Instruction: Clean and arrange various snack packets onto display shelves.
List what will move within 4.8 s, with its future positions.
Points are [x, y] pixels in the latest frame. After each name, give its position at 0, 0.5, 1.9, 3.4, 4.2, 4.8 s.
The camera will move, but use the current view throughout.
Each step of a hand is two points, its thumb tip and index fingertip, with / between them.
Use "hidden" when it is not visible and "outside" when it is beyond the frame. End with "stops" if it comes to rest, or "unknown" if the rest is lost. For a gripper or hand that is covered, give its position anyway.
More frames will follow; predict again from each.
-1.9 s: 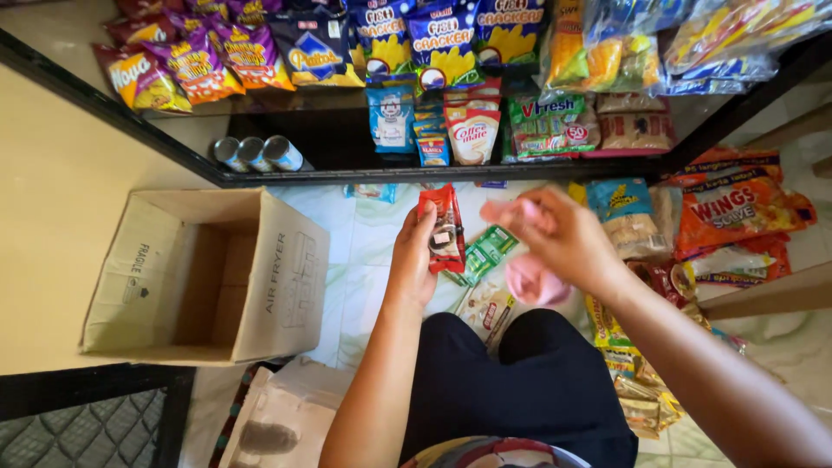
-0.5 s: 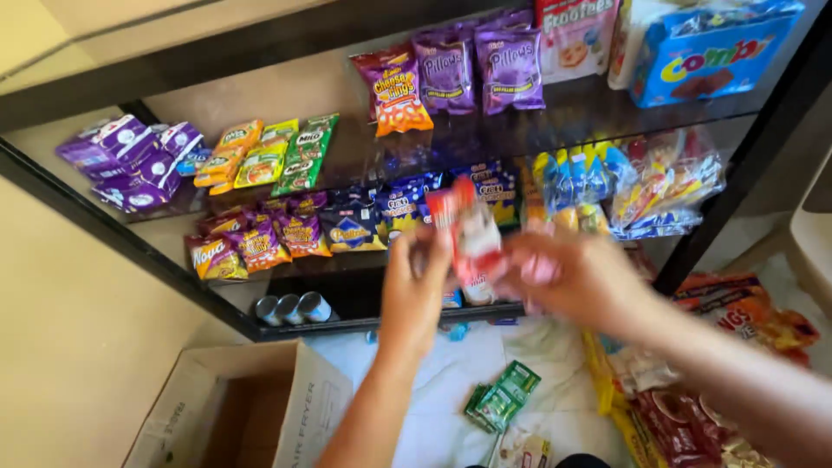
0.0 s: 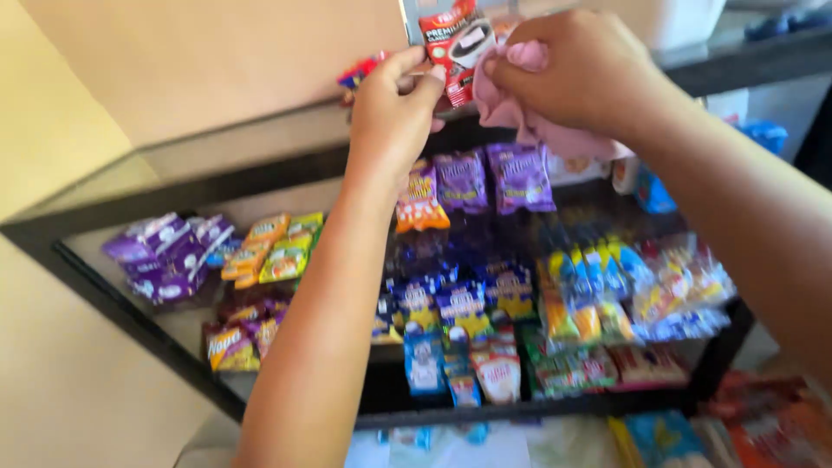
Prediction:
red coffee sachet strip: [458, 49] [440, 98] hidden hidden hidden hidden
pink cloth: [526, 110] [520, 122] [565, 360] outside [503, 457] [545, 437]
left hand: [441, 68]/[427, 50] [424, 112]/[413, 88] [469, 314]/[465, 303] outside [475, 460]/[513, 435] outside/[555, 451]
right hand: [496, 79]/[511, 70] [484, 83]/[508, 87] [549, 345]/[537, 334] outside [525, 453]/[521, 404] [548, 416]/[545, 407]

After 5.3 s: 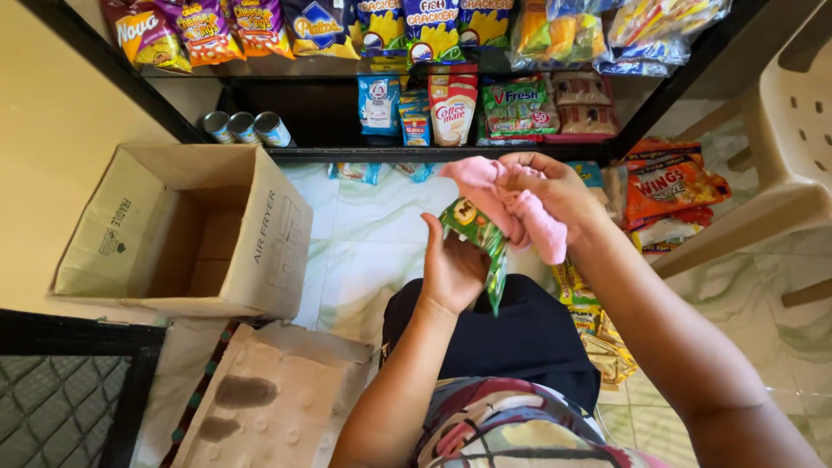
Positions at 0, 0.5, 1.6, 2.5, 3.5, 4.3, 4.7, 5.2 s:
pink cloth: [507, 202] [507, 224] [525, 214] [479, 176] [531, 246] [508, 257] stops
green Milo sachet strip: [478, 238] [439, 186] [479, 289] [486, 276] [461, 225] [468, 214] [478, 194] [491, 256]
left hand: [426, 214]/[483, 208] [435, 204]/[479, 193] [428, 202]/[478, 181] [487, 250]/[484, 206] [464, 231]/[458, 214] [454, 211]/[434, 204] [468, 247]/[461, 228] [439, 206]/[474, 207]
right hand: [504, 176]/[501, 166] [468, 212]/[459, 191] [463, 204]/[459, 185] [458, 218]/[448, 195] [511, 216]/[508, 222] [470, 217]/[469, 190] [481, 181]/[485, 152] [499, 250]/[489, 212]

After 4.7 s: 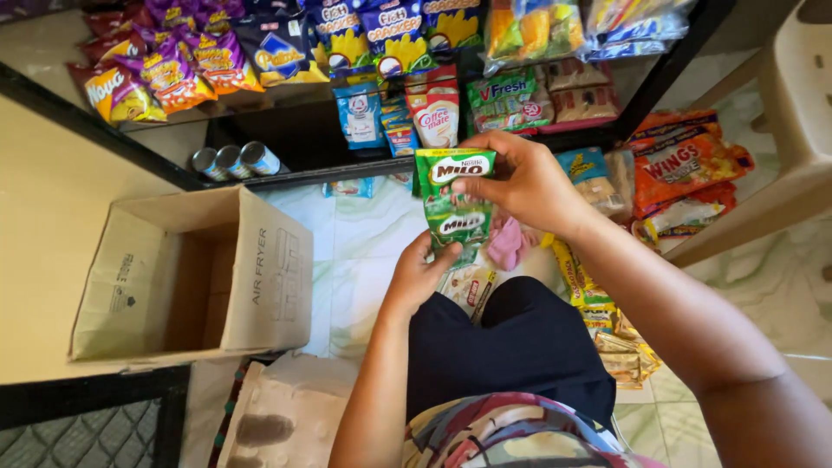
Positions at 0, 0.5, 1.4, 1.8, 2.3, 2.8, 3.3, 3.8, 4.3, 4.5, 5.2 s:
green Milo sachet strip: [456, 202] [472, 268] [460, 196] [462, 210] [466, 204] [466, 221] [468, 192] [455, 213] [430, 165] [411, 127] outside
left hand: [461, 247]/[453, 229] [422, 214]/[460, 210] [422, 230]/[471, 237] [404, 206]/[451, 192] [411, 217]/[424, 212] [425, 218]/[452, 205] [415, 236]/[436, 252] [413, 211]/[448, 197] [417, 155]/[415, 152] [400, 125]/[394, 126] outside
right hand: [460, 186]/[461, 155] [485, 256]/[470, 219] [472, 185]/[464, 180] [471, 205]/[474, 196] [471, 195]/[469, 180] [467, 193]/[470, 175] [480, 172]/[476, 166] [462, 203]/[465, 190] [437, 156]/[430, 154] [419, 113]/[415, 123] outside

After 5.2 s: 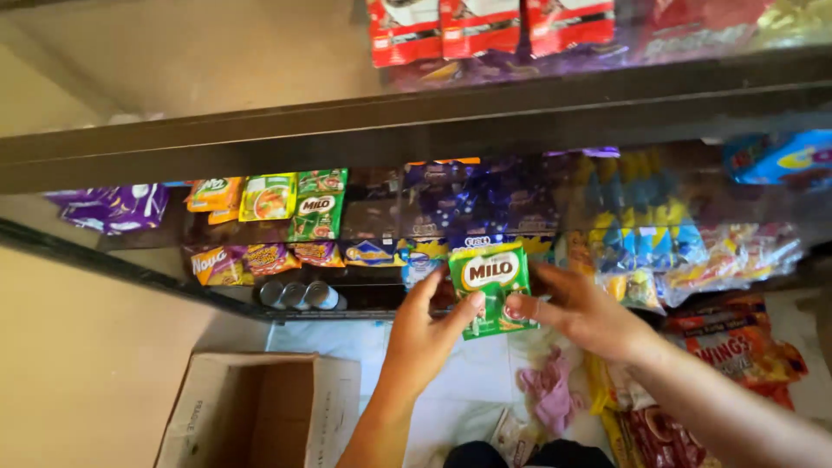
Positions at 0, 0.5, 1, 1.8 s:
green Milo sachet strip: [493, 289] [467, 333] [382, 236] [367, 241]
left hand: [477, 301]/[462, 269] [455, 339]/[450, 319] [361, 259]/[330, 232] [359, 261]/[329, 232]
right hand: [512, 306]/[511, 276] [486, 339]/[480, 331] [394, 227]/[395, 213] [373, 218]/[385, 224]

